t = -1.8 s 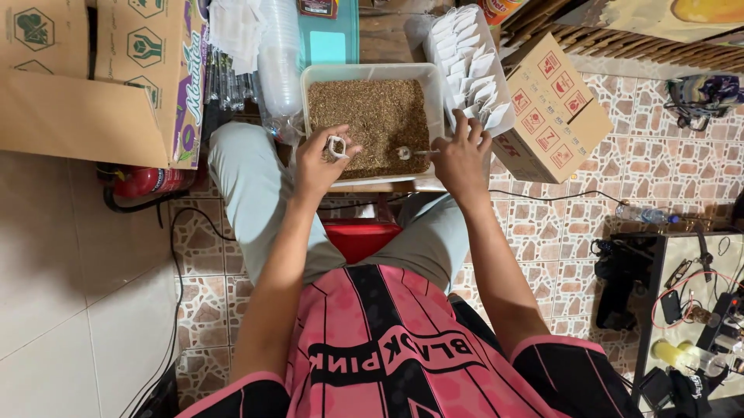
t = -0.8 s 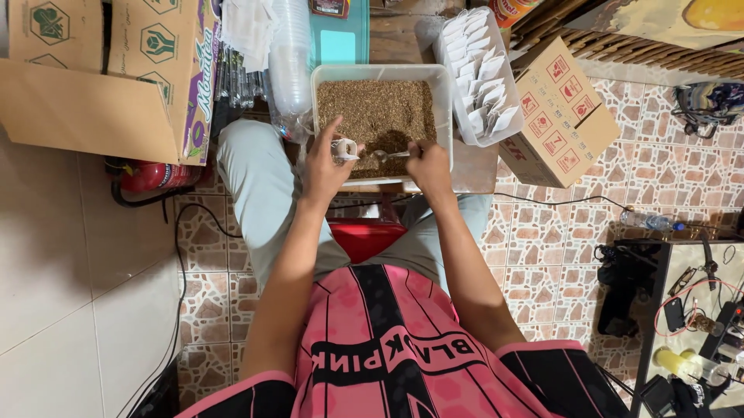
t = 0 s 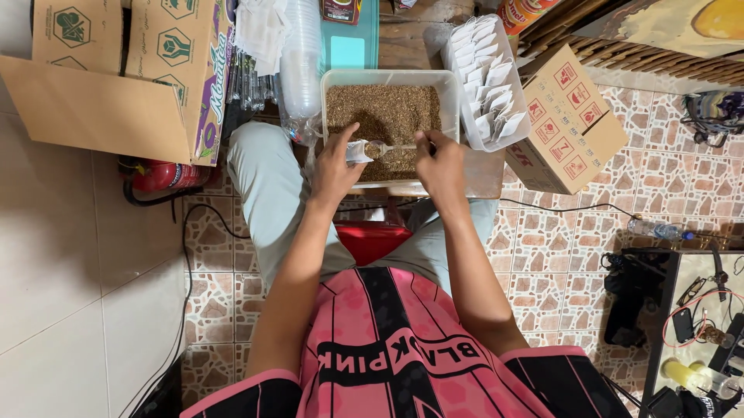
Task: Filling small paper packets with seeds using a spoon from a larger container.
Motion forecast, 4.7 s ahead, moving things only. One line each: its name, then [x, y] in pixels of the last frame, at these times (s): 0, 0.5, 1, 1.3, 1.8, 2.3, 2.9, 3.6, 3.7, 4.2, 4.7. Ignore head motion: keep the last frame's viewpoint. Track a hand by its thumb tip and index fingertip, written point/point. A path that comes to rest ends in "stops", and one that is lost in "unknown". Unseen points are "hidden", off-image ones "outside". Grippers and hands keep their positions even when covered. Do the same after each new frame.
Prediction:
small metal spoon: [389, 147] [390, 150] [392, 148] [389, 150] [430, 165] hidden hidden hidden hidden hidden hidden
white paper packet: [358, 151] [360, 152] [359, 151] [359, 152] [350, 146] [376, 151] [386, 145] [386, 155] [385, 159] [390, 157] [376, 153]
left hand: [362, 160]/[357, 123] [360, 161]/[359, 124] [362, 159]/[357, 123] [364, 159]/[358, 123] [374, 147]/[349, 122] [392, 153]/[373, 127] [380, 142]/[381, 136] [381, 143]/[383, 142] [384, 139]/[384, 137] [381, 142]/[385, 139] [367, 138]/[367, 137]
right hand: [417, 137]/[408, 144] [412, 142]/[408, 148] [417, 143]/[411, 151] [417, 139]/[409, 148] [446, 159]/[445, 169] [381, 162]/[395, 142] [395, 142]/[404, 127] [386, 157]/[389, 148] [385, 155]/[388, 150] [379, 165]/[382, 152] [373, 185]/[376, 165]

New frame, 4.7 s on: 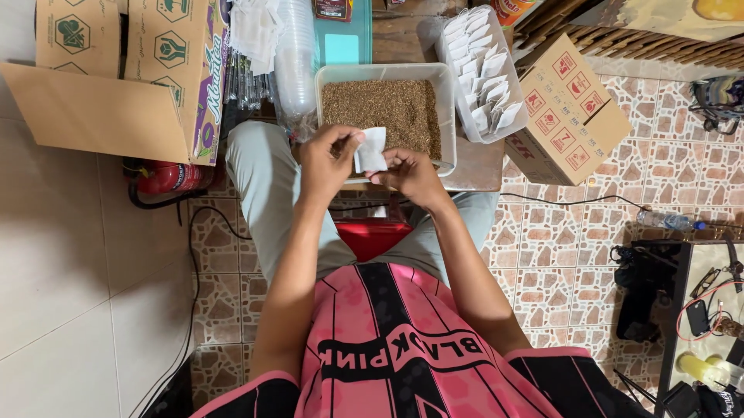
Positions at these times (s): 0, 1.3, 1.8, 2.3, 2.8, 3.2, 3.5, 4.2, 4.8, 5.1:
white paper packet: [371, 150] [376, 147] [377, 148] [503, 117] hidden hidden hidden hidden hidden hidden
white paper packet: hidden hidden hidden hidden hidden hidden hidden [222, 27] [367, 119] [387, 128]
left hand: [361, 135]/[361, 134] [371, 130]/[370, 128] [372, 135]/[373, 129] [348, 144]/[352, 125] [337, 147]/[352, 132] [270, 92]/[277, 75] [257, 43]/[240, 26] [220, 39]/[218, 26] [347, 134]/[362, 139] [370, 144]/[359, 100]
right hand: [370, 182]/[372, 162] [376, 144]/[376, 144] [386, 138]/[387, 131] [511, 104]/[509, 101] [491, 109]/[489, 98] [421, 148]/[420, 143] [417, 145]/[422, 149] [417, 166]/[417, 162] [384, 128]/[384, 119] [389, 143]/[396, 138]

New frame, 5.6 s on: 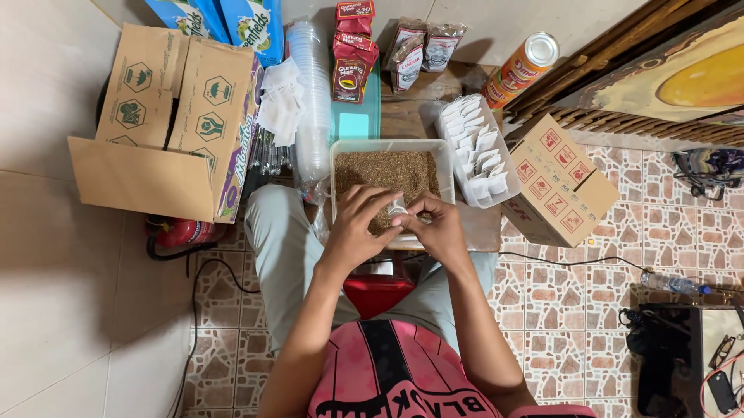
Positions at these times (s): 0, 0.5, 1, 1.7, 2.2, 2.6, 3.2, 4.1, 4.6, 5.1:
small metal spoon: hidden hidden hidden hidden hidden [421, 217] [428, 213] [418, 196] [412, 198] [405, 202]
white paper packet: [396, 208] [390, 215] [393, 218] [397, 211] [392, 212] [363, 206] [363, 211] [371, 199] stops
left hand: [403, 227]/[401, 195] [395, 226]/[395, 200] [395, 228]/[397, 206] [405, 225]/[401, 195] [396, 220]/[395, 195] [366, 210]/[365, 188] [364, 213]/[363, 192] [373, 203]/[374, 181] [378, 209]/[376, 186] [383, 215]/[378, 186]
right hand: [393, 219]/[404, 216] [399, 214]/[397, 216] [405, 216]/[402, 215] [402, 216]/[405, 213] [402, 217]/[400, 210] [432, 218]/[430, 212] [442, 218]/[440, 219] [425, 198]/[424, 198] [430, 199]/[423, 199] [420, 200]/[415, 200]

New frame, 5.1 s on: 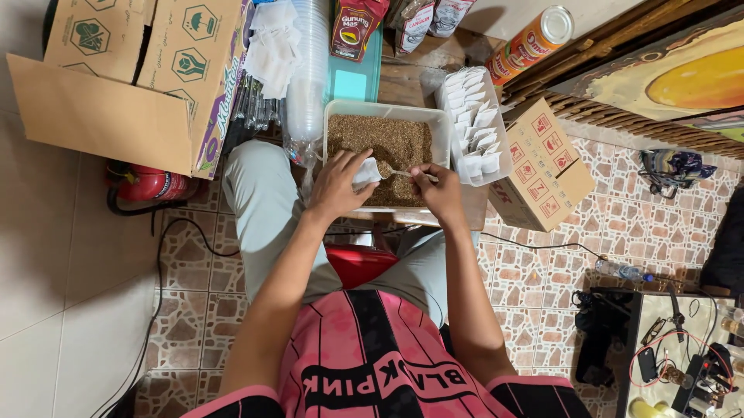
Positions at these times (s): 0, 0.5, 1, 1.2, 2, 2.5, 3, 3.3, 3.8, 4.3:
small metal spoon: [399, 172] [395, 175] [393, 175] [394, 176] [410, 164] [382, 173] [390, 164] [402, 162] [396, 173] [390, 175]
left hand: [376, 184]/[374, 152] [370, 187]/[372, 160] [366, 189]/[369, 160] [364, 188]/[367, 159] [363, 184]/[363, 160] [358, 182]/[361, 156] [359, 183]/[361, 157] [358, 182]/[360, 156] [361, 181]/[361, 156] [359, 187]/[364, 159]
right hand: [415, 171]/[410, 171] [408, 171]/[406, 164] [399, 177]/[399, 162] [394, 175]/[402, 157] [419, 166]/[426, 150] [395, 174]/[391, 171] [395, 163]/[396, 163] [420, 164]/[414, 162] [420, 169]/[415, 161] [403, 173]/[402, 160]

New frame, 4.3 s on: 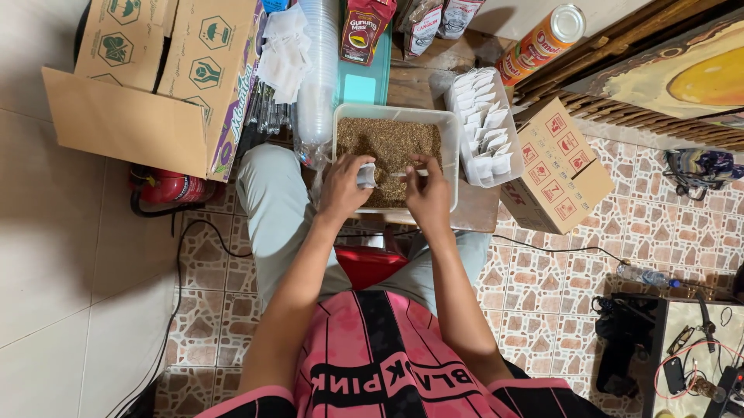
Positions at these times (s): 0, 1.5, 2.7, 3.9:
small metal spoon: [398, 174] [395, 176] [418, 165] [400, 171]
right hand: [410, 172]/[410, 159] [406, 173]/[409, 158] [432, 161]/[434, 152] [415, 167]/[418, 147]

